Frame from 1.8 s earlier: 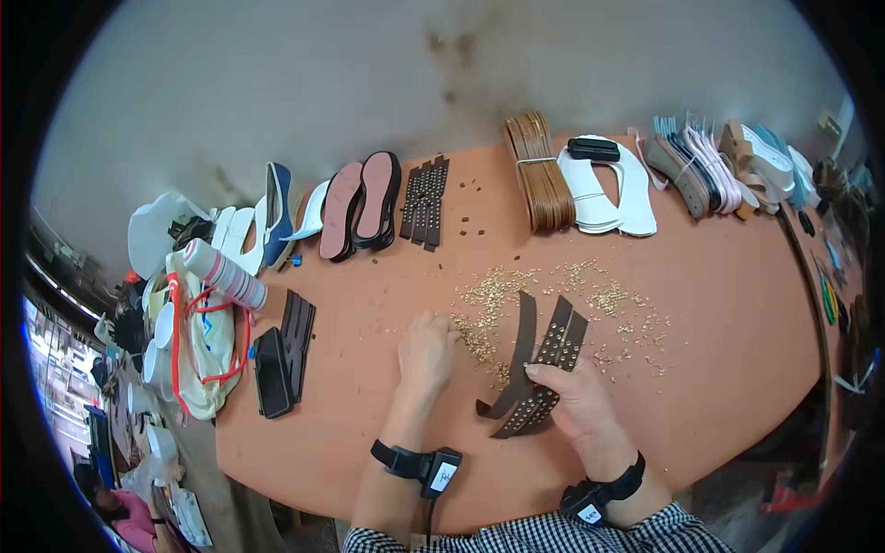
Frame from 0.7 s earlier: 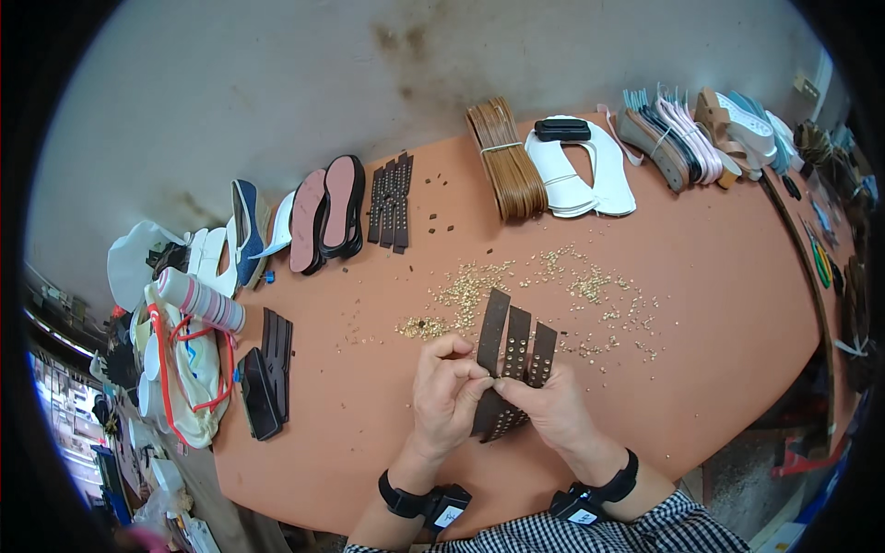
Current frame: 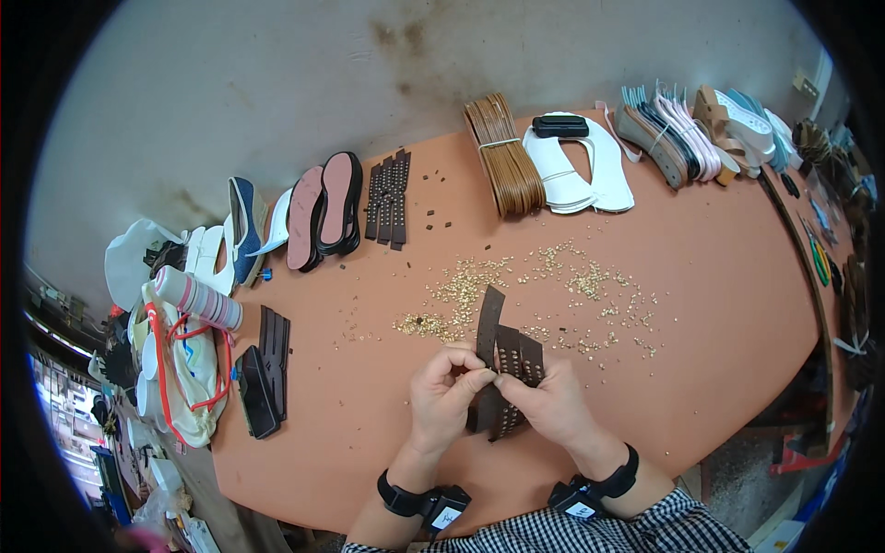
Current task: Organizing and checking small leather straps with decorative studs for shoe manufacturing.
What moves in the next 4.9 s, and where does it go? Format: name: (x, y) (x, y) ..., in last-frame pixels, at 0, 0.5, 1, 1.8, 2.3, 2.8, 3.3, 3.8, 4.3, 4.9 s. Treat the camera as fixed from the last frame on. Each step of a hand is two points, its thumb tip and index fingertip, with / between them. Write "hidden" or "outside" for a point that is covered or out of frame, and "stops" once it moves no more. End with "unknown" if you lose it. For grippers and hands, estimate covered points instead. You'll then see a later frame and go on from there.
left hand: (489, 373)/(478, 370) (486, 368)/(467, 359) (485, 367)/(464, 351) (493, 373)/(490, 362) (485, 374)/(471, 369) (486, 372)/(475, 370) (486, 373)/(475, 371) (483, 367)/(475, 369) (481, 369)/(477, 368) (479, 369)/(466, 352)

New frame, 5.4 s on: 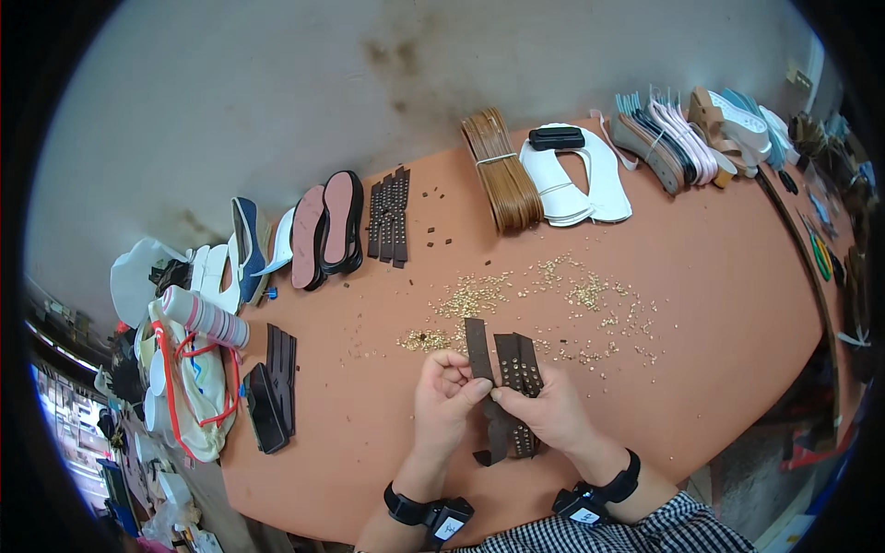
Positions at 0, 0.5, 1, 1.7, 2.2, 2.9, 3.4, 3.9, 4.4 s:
dark brown studded leather sandal strap: (505, 390) (501, 394) (531, 377) (512, 393) (511, 394) (505, 400) (501, 405) stops
left hand: (483, 381)/(463, 359) (486, 384)/(471, 361) (450, 374)/(448, 370) (440, 358)/(438, 359) (462, 385)/(456, 375) (470, 390)/(462, 384) (476, 392)/(470, 384) (488, 397)/(474, 393) (488, 397)/(477, 392)
right hand: (499, 389)/(494, 383) (497, 393)/(491, 379) (549, 353)/(532, 341) (510, 374)/(502, 366) (505, 375)/(501, 365) (499, 385)/(495, 372) (497, 387)/(494, 375) (495, 393)/(487, 382) (494, 398)/(487, 390)

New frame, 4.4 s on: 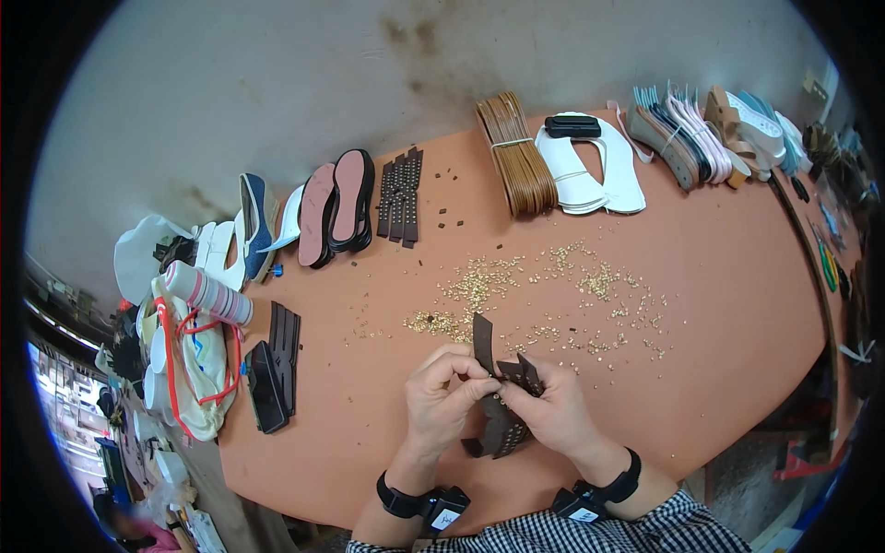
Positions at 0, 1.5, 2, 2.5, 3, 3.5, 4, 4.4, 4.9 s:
dark brown studded leather sandal strap: (505, 394) (512, 402) (547, 373) (548, 394) (523, 390) (517, 395) (511, 397) (510, 404) (509, 406)
left hand: (495, 382)/(485, 377) (500, 385)/(483, 354) (450, 369)/(450, 357) (449, 353)/(446, 341) (447, 340)/(441, 341) (454, 347)/(454, 350) (488, 375)/(484, 371) (501, 381)/(489, 374) (497, 379)/(489, 375)
right hand: (501, 384)/(495, 375) (503, 386)/(500, 381) (554, 343)/(541, 325) (547, 373)/(531, 356) (516, 361)/(513, 356) (509, 365)/(504, 356) (508, 369)/(500, 358) (507, 378)/(499, 369) (506, 386)/(499, 375)

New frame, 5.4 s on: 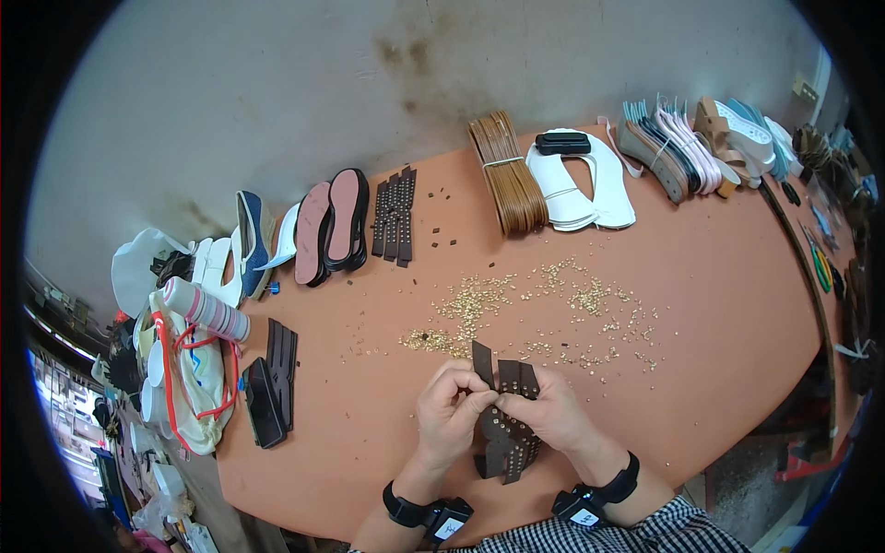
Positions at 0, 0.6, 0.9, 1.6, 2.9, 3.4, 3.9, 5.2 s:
dark brown studded leather sandal strap: (505, 420) (505, 423) (506, 423) (510, 417) (511, 410) (528, 393) (515, 410) (511, 406)
left hand: (493, 392)/(484, 390) (490, 395)/(472, 384) (492, 391)/(466, 362) (458, 372)/(453, 350) (450, 354)/(451, 357) (426, 355)/(422, 352) (448, 357)/(445, 354) (446, 358)/(439, 356)
right hand: (500, 396)/(490, 383) (499, 399)/(488, 386) (501, 395)/(492, 387) (504, 386)/(505, 380) (503, 377)/(499, 375) (521, 365)/(520, 360) (507, 380)/(502, 371) (504, 377)/(501, 368)

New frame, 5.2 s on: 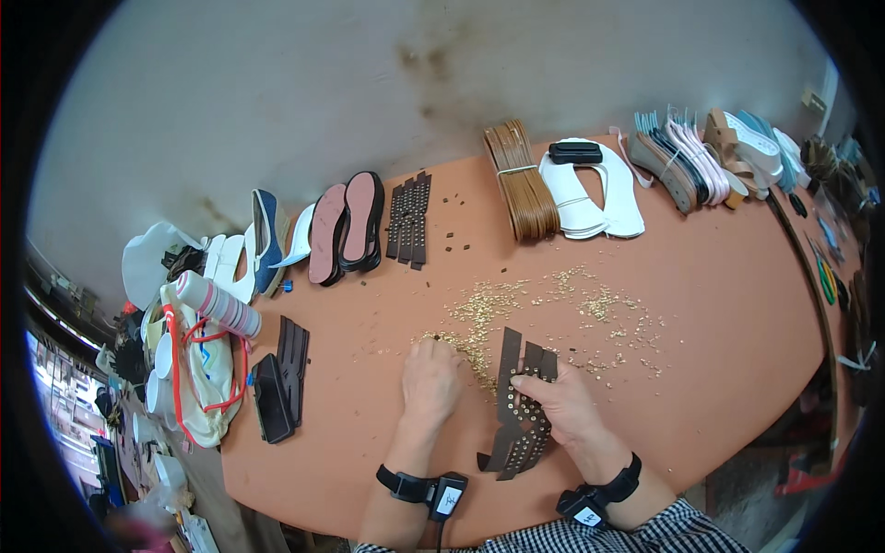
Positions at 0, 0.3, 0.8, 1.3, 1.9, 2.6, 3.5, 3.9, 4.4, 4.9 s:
dark brown studded leather sandal strap: (521, 406) (517, 408) (512, 418) (509, 420) (512, 423) (517, 422) (516, 422) (518, 418) (550, 408) (532, 403)
left hand: (458, 359)/(451, 357) (456, 360)/(450, 361) (494, 380)/(492, 383) (494, 379)/(492, 382) (495, 380)/(487, 370) (501, 382)/(488, 362) (503, 386)/(493, 366) (503, 376)/(491, 357) (477, 372)/(473, 360) (485, 363)/(473, 359)
right hand: (515, 378)/(513, 369) (510, 380)/(507, 369) (505, 391)/(500, 383) (504, 395)/(500, 384) (508, 394)/(505, 382) (512, 389)/(507, 378) (510, 396)/(511, 390) (511, 387)/(512, 381) (543, 369)/(537, 368) (533, 372)/(522, 364)

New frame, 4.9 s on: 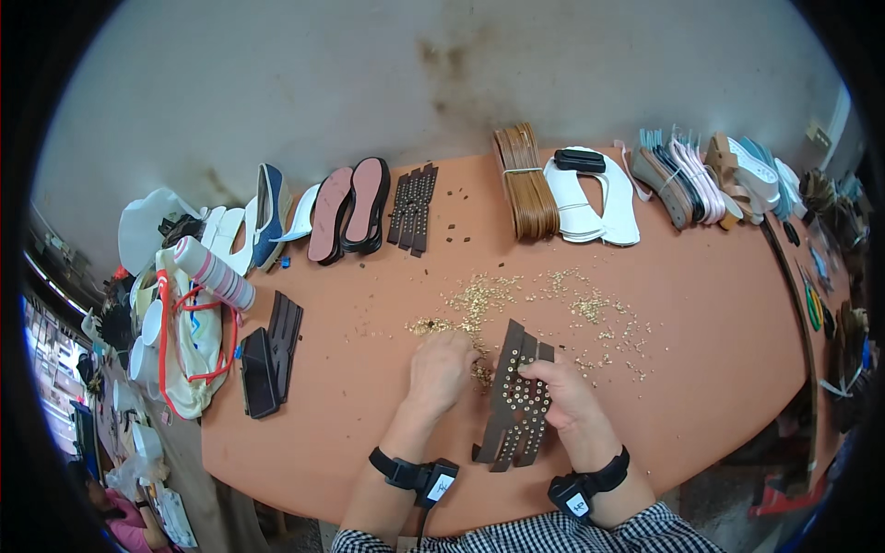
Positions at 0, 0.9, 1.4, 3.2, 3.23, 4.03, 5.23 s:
dark brown studded leather sandal strap: (519, 395) (521, 396) (520, 396) (508, 405) (508, 405) (500, 410) (504, 413)
left hand: (474, 354)/(462, 349) (445, 350)/(443, 348) (468, 363)/(463, 361) (484, 367)/(483, 363) (485, 368)/(483, 364) stops
right hand: (522, 365)/(511, 357) (521, 362)/(517, 354) (519, 357)/(518, 356) (506, 366)/(501, 360) (505, 367)/(500, 361) (499, 376)/(495, 366) (500, 378)/(500, 370)

